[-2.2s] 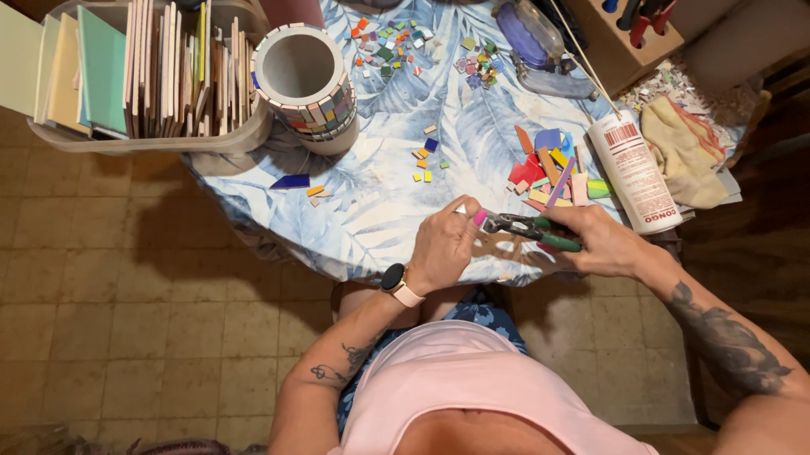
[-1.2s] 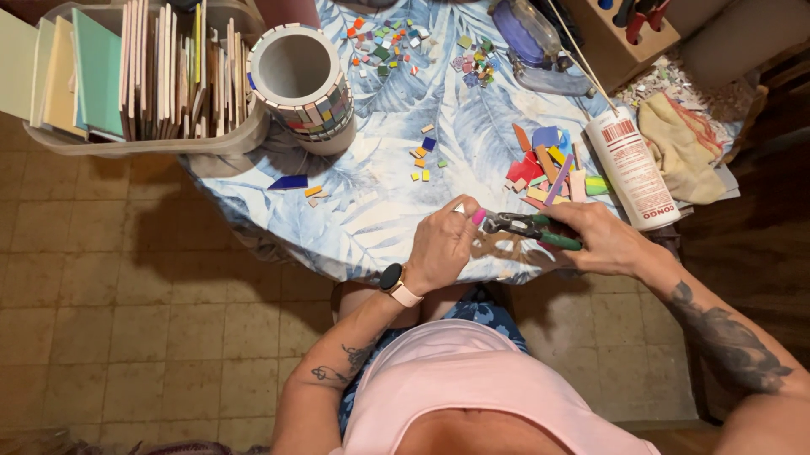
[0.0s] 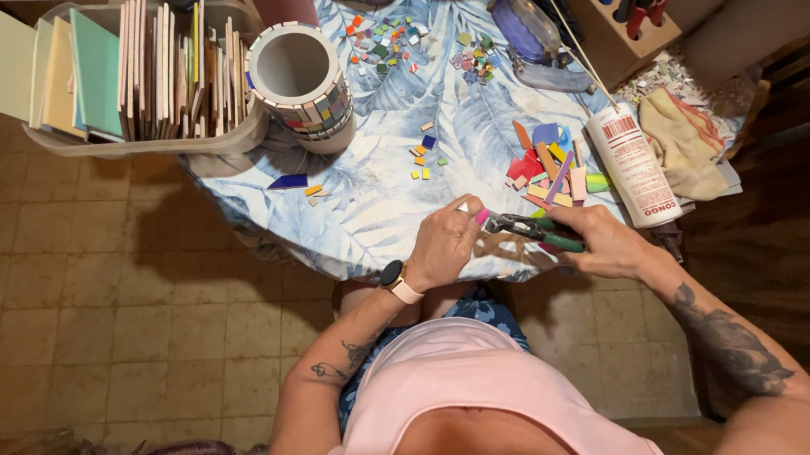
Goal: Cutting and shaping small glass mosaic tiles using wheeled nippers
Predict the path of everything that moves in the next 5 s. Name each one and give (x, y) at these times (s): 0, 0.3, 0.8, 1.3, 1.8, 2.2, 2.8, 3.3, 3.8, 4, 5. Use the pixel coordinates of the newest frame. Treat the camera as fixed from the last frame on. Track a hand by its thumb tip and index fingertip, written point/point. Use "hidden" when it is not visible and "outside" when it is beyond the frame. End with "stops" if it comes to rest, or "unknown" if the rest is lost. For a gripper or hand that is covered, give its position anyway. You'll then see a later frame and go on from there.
green-handled tile nippers: (528, 227) (530, 231) (555, 199) (522, 194) (515, 190) (514, 193) (510, 193) (518, 220) (519, 230) stops
small light blue tile: (486, 224) (488, 227) (479, 227) (469, 227) (462, 230) (467, 223) (469, 224) (470, 227) (472, 229) (473, 229) (477, 221)
left hand: (484, 213)/(478, 229) (487, 215)/(479, 232) (496, 222)/(489, 240) (467, 218)/(469, 230) (466, 216)/(465, 233) (469, 212)/(466, 235) (468, 208)/(465, 228) (450, 206)/(458, 224) (468, 220)/(454, 242) (469, 220)/(457, 242) (473, 212)/(465, 231)
right hand: (556, 258)/(544, 231) (557, 261)/(540, 229) (537, 243)/(538, 202) (474, 231)/(483, 204) (462, 231)/(478, 197) (466, 228)/(483, 196) (461, 228)/(478, 197) (527, 235)/(517, 207) (542, 254)/(528, 220) (551, 254)/(529, 222) (545, 248)/(534, 220)

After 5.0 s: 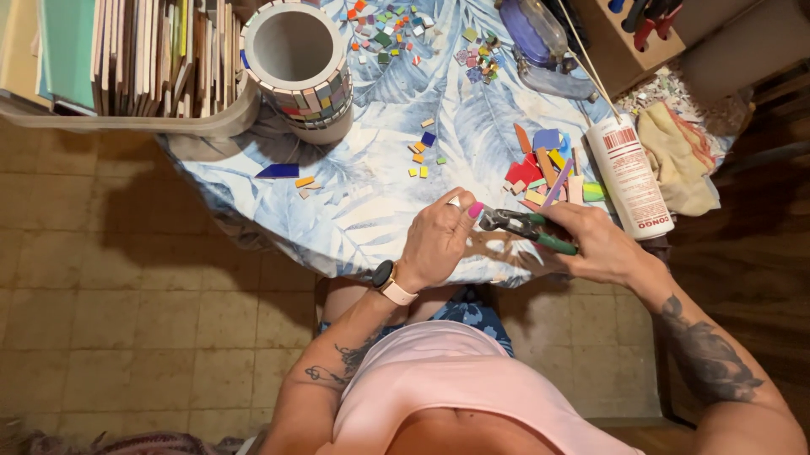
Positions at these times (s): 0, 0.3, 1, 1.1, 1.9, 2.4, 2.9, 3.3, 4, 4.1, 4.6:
green-handled tile nippers: (523, 226) (523, 226) (525, 229) (524, 229) (527, 232) (528, 234) (529, 235) (527, 235) (534, 216) (537, 207) (532, 198)
left hand: (477, 208)/(467, 228) (477, 208)/(467, 229) (478, 210)/(467, 229) (478, 212)/(467, 231) (479, 209)/(472, 232) (480, 215)/(473, 237) (481, 212)/(474, 234) (482, 215)/(475, 236) (470, 211)/(462, 236) (457, 201)/(456, 230) (443, 185)/(440, 221)
right hand: (544, 250)/(534, 220) (544, 252)/(534, 221) (559, 256)/(537, 224) (558, 255)/(536, 223) (559, 258)/(548, 238) (555, 260)/(540, 227) (558, 260)/(541, 227) (563, 261)/(543, 228) (538, 254)/(531, 218) (516, 244)/(515, 219) (509, 225)/(500, 207)

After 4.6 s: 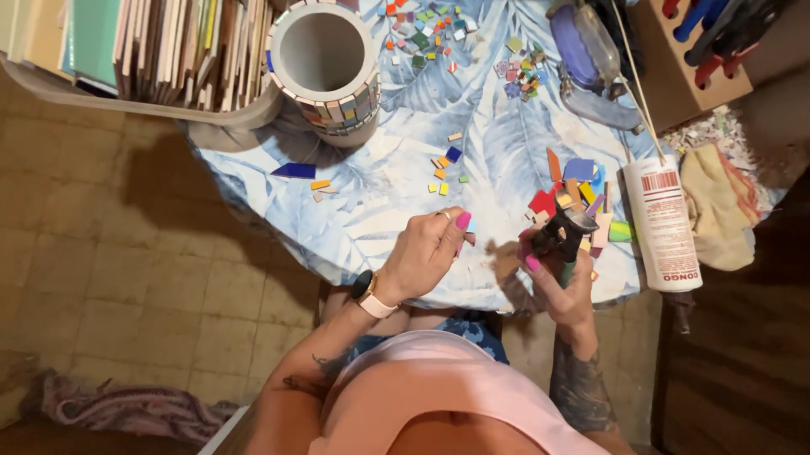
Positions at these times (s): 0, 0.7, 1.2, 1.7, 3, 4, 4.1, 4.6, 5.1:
green-handled tile nippers: (561, 236) (546, 245) (537, 267) (535, 268) (546, 283) (551, 271) (562, 263) (590, 246) (590, 250)
small light blue tile: hidden hidden (500, 254) (499, 254) (509, 269) hidden hidden (489, 239) (468, 218)
left hand: (467, 215)/(458, 249) (477, 224)/(476, 244) (496, 243)/(483, 262) (497, 244)/(484, 260) (507, 255)/(492, 275) (502, 248)/(492, 267) (495, 243)/(489, 264) (480, 236)/(487, 255) (476, 221)/(475, 226)
right hand: (531, 261)/(524, 239) (534, 274)/(537, 245) (556, 295)/(548, 259) (556, 299)/(546, 263) (561, 318)/(550, 284) (561, 312)/(551, 276) (556, 301)/(554, 265) (557, 271)/(554, 253) (554, 270)/(551, 258)

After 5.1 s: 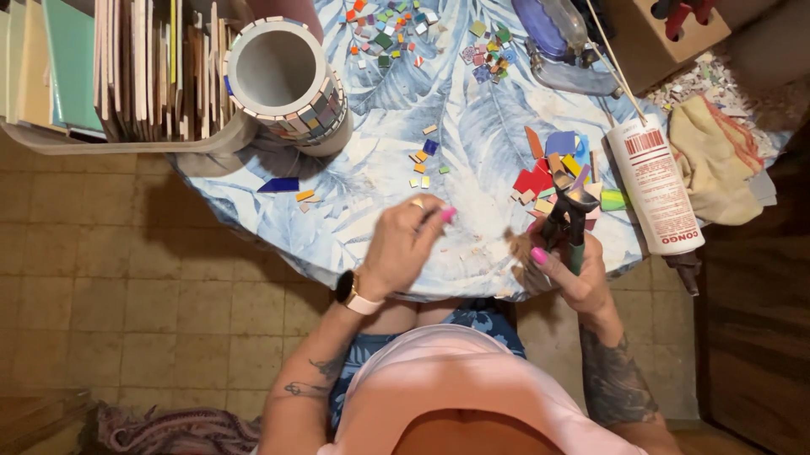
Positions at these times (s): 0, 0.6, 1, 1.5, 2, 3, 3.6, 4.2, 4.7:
green-handled tile nippers: (567, 224) (636, 239) (686, 249) (672, 253) (564, 227) (516, 220) stops
small light blue tile: (439, 208) (418, 189) (406, 179) stops
lime green tile strip: (543, 235) (543, 235) (543, 235) (549, 233) (474, 224) (458, 226) stops
left hand: (448, 211)/(450, 216) (410, 177)/(392, 174) (532, 246)/(518, 227) (542, 241)/(535, 222) (474, 232)/(466, 216) (453, 228)/(454, 219) (453, 229)/(452, 221) (453, 220)/(468, 191) (450, 220)/(467, 193)
right hand: (534, 248)/(530, 238) (582, 266)/(582, 235) (609, 272)/(614, 236) (595, 283)/(601, 241) (561, 257)/(562, 217) (548, 258)/(528, 214) (547, 262)/(532, 226) (548, 258)/(544, 232) (547, 259)/(543, 237)

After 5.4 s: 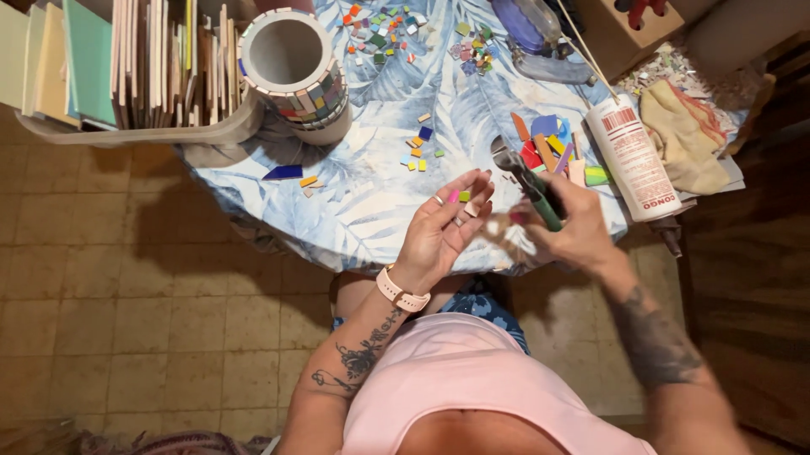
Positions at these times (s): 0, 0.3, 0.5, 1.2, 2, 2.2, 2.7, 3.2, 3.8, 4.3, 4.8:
green-handled tile nippers: (526, 181) (504, 190) (530, 186) (541, 182) (534, 188) (526, 183) (521, 196) (516, 201) (514, 204) (522, 210) (526, 206)
lime green tile strip: (464, 196) hidden hidden hidden hidden hidden (473, 194) (471, 203) (468, 208) (474, 211) (480, 209)
lime green tile offcut: hidden (483, 201) (488, 206) (507, 227) stops
left hand: (458, 196)/(475, 173) (474, 198)/(486, 185) (494, 198)/(505, 181) (512, 209)/(521, 192) (455, 180)/(455, 194) (454, 179)/(455, 195) (467, 188)/(464, 204) (466, 193)/(460, 210) (464, 199)/(461, 213) (469, 202)/(468, 217) (474, 202)/(472, 218)
right hand: (513, 224)/(521, 185) (488, 219)/(508, 185) (510, 214)/(523, 187) (513, 207)/(519, 190) (541, 212)/(533, 180) (547, 208)/(534, 176) (548, 216)/(529, 179) (541, 222)/(527, 187) (542, 223)/(530, 203) (539, 227)/(548, 217) (551, 225)/(540, 199)

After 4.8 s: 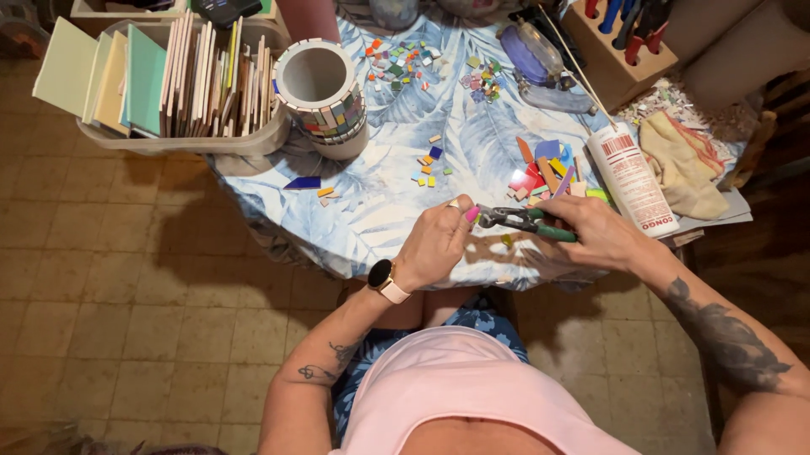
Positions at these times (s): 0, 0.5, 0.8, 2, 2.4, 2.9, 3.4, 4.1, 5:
right hand: (545, 239)/(536, 214) (541, 242)/(531, 220) (542, 245)/(535, 225) (545, 251)/(533, 220) (542, 254)/(534, 226) (544, 252)/(542, 236) (544, 250)/(538, 226) (547, 254)/(533, 225) (548, 254)/(535, 232)

